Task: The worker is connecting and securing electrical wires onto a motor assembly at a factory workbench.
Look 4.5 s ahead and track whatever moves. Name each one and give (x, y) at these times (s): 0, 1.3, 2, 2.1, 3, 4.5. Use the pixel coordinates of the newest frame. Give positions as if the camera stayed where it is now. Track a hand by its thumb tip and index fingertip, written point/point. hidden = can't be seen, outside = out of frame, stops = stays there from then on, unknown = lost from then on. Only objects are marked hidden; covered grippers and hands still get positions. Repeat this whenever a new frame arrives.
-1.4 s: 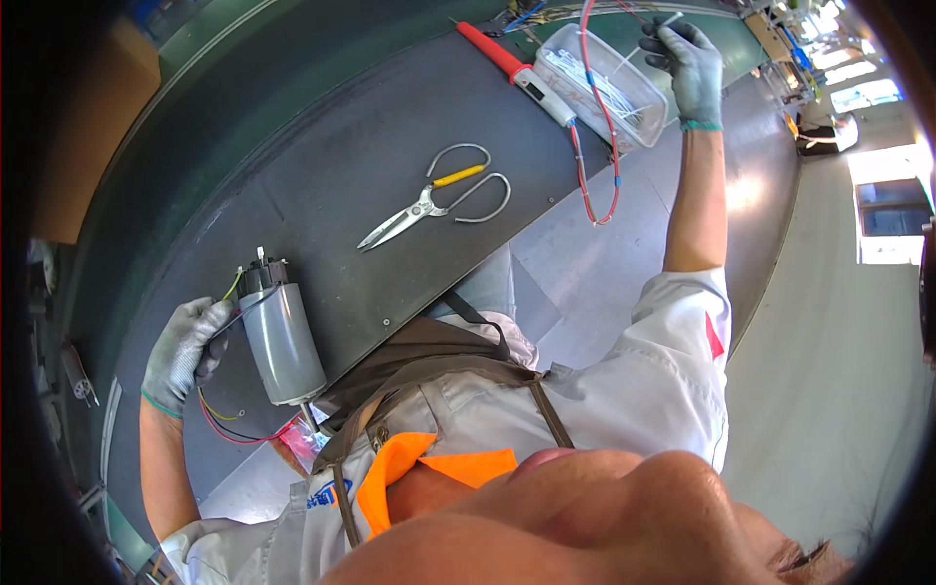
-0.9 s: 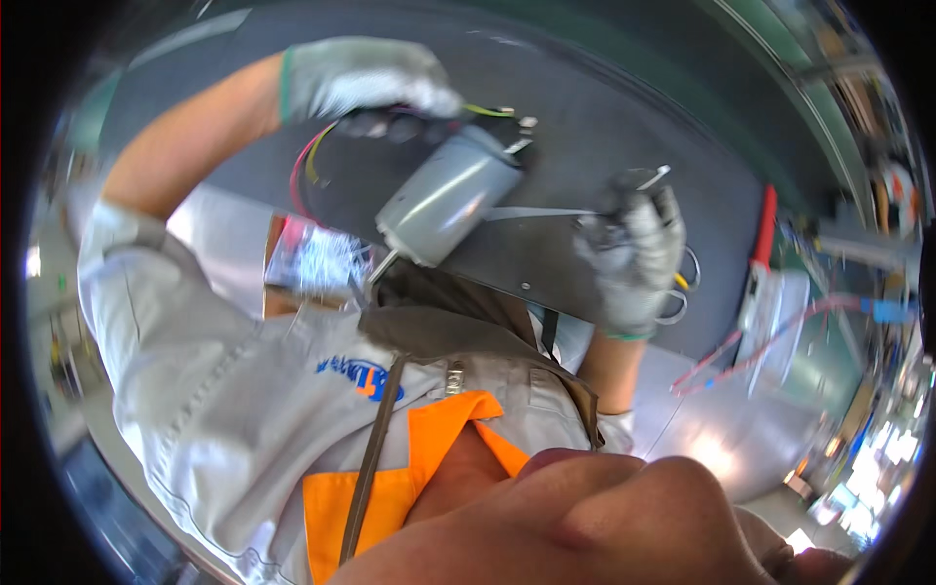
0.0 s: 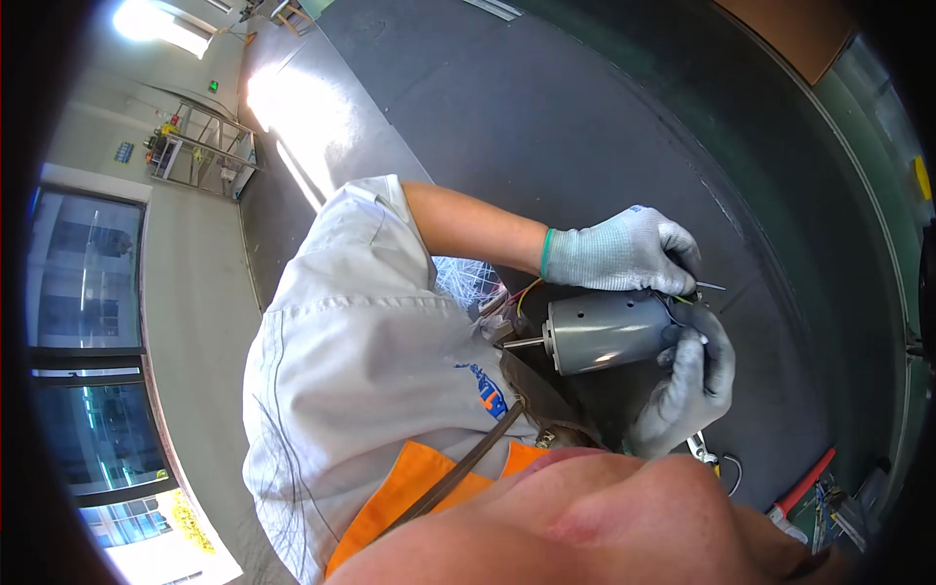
grey cylindrical motor with wires: (614, 331) (617, 342) (615, 344) (617, 346) (619, 356) (613, 369)
white cable tie: (699, 290) (704, 318) (710, 316) (714, 316) (718, 331) (711, 371)
left hand: (685, 292)/(682, 275) (691, 303)/(696, 295) (693, 305)/(697, 295) (695, 308)/(701, 298) (703, 319)/(714, 310) (649, 358)/(671, 355)
right hand: (687, 332)/(696, 309) (723, 339)/(752, 310) (729, 339)/(757, 307) (728, 336)/(750, 301) (716, 341)/(728, 304) (745, 320)/(733, 325)

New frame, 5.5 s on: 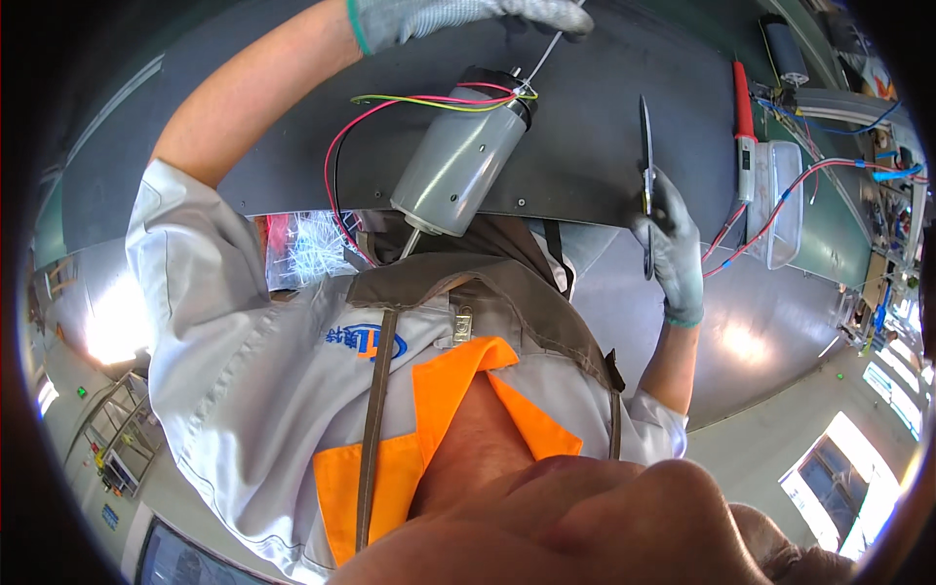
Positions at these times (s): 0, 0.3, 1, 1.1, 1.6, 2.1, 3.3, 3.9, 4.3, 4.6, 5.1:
grey cylindrical motor with wires: (462, 161) (462, 161) (462, 161) (462, 161) outside outside outside outside outside outside outside
scissors with yellow grip: (648, 183) (569, 138) (659, 119) stops
blue test lead with clip: (834, 126) (834, 126) (834, 126) (834, 126) (834, 126) (834, 126) (834, 126) (834, 126) (839, 52) (664, 47) outside
left hand: (571, 16)/(570, 26) (605, 34)/(582, 21) (263, 229)/(249, 185) (323, 184)/(295, 120) outside outside outside outside outside outside outside
right hand: (625, 215)/(640, 170) (564, 173)/(577, 116) (597, 154)/(599, 143) (549, 174)/(542, 179) outside (744, 110)/(745, 100) (770, 112)/(771, 95) (825, 212)/(832, 207) (791, 86)/(782, 88) (553, 85)/(543, 88) (545, 10)/(544, 7)

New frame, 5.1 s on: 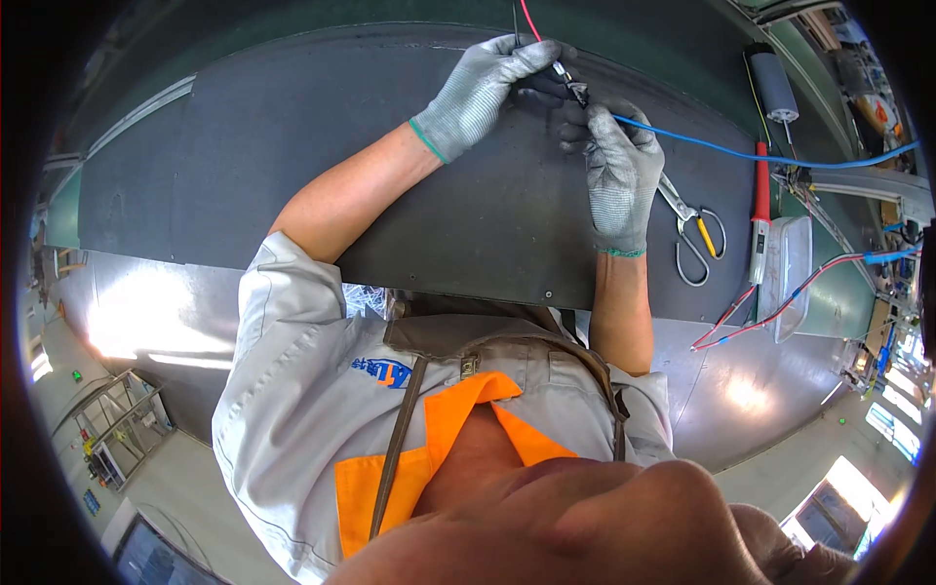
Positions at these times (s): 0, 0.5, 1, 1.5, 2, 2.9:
blue test lead with clip: (717, 149) (752, 156) (715, 145) (674, 136) (750, 174) (707, 122)
left hand: (548, 43)/(565, 56) (573, 57)/(573, 64) (594, 72)/(594, 80) (589, 65)/(591, 74) (575, 81)/(587, 93) (527, 48)/(550, 58)
right hand: (596, 111)/(593, 104) (611, 121)/(599, 111) (611, 107)/(602, 71) (619, 105)/(608, 68) (615, 116)/(616, 81) (584, 101)/(577, 69)

